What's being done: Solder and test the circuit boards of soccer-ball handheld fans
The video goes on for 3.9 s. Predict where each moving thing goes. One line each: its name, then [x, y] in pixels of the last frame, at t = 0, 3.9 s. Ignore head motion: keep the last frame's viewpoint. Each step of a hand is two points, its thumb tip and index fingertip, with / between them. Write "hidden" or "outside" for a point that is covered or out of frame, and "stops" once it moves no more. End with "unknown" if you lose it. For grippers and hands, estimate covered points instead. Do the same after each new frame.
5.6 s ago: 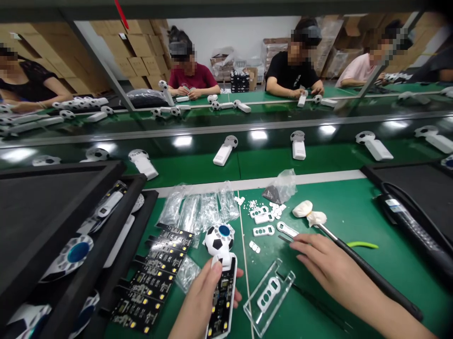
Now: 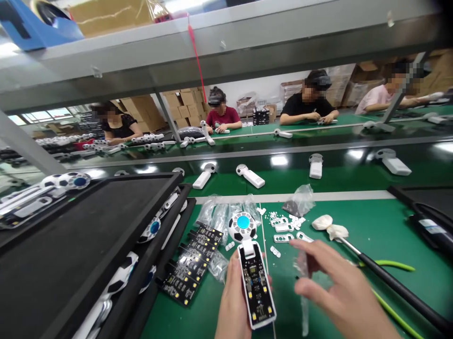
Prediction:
soccer-ball handheld fan with exposed circuit board: [252, 268] [231, 268]
clear acrylic fixture: [303, 290] [288, 284]
left hand: [236, 258]/[246, 248] [232, 266]/[216, 256]
right hand: [295, 277]/[292, 247] [293, 284]/[284, 296]

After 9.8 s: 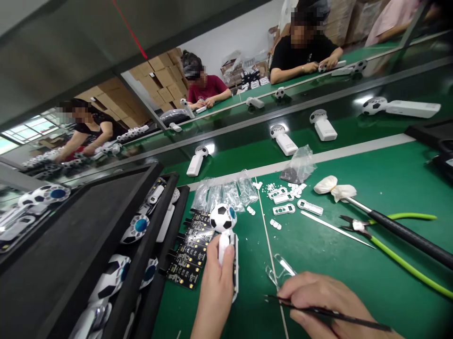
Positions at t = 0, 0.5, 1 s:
soccer-ball handheld fan with exposed circuit board: [226, 250] [221, 267] [223, 267]
black tweezers: [327, 313] [331, 307] [331, 302]
left hand: [231, 247]/[230, 240] [227, 256]/[224, 247] [217, 255]/[216, 248]
right hand: [295, 306]/[297, 310] [301, 303]/[301, 307] [302, 298]/[301, 300]

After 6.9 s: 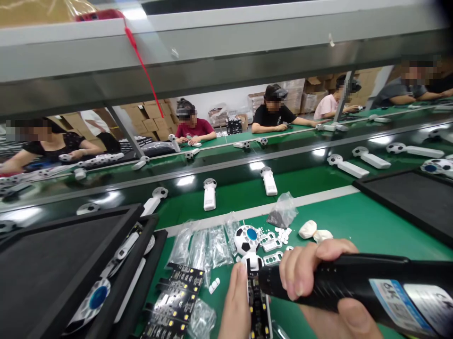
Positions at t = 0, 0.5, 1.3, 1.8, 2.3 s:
soccer-ball handheld fan with exposed circuit board: [254, 281] [248, 275] [264, 285] stops
black electric screwdriver: [361, 287] [381, 266] [390, 270] [376, 273] [378, 277]
left hand: [248, 272]/[246, 264] [237, 257]/[247, 260] [254, 265]/[265, 273] [254, 266]/[263, 273] [254, 270]/[261, 273]
right hand: [355, 303]/[329, 261] [350, 267]/[340, 243] [382, 279]/[360, 250] [377, 284]/[352, 253] [379, 289]/[357, 259]

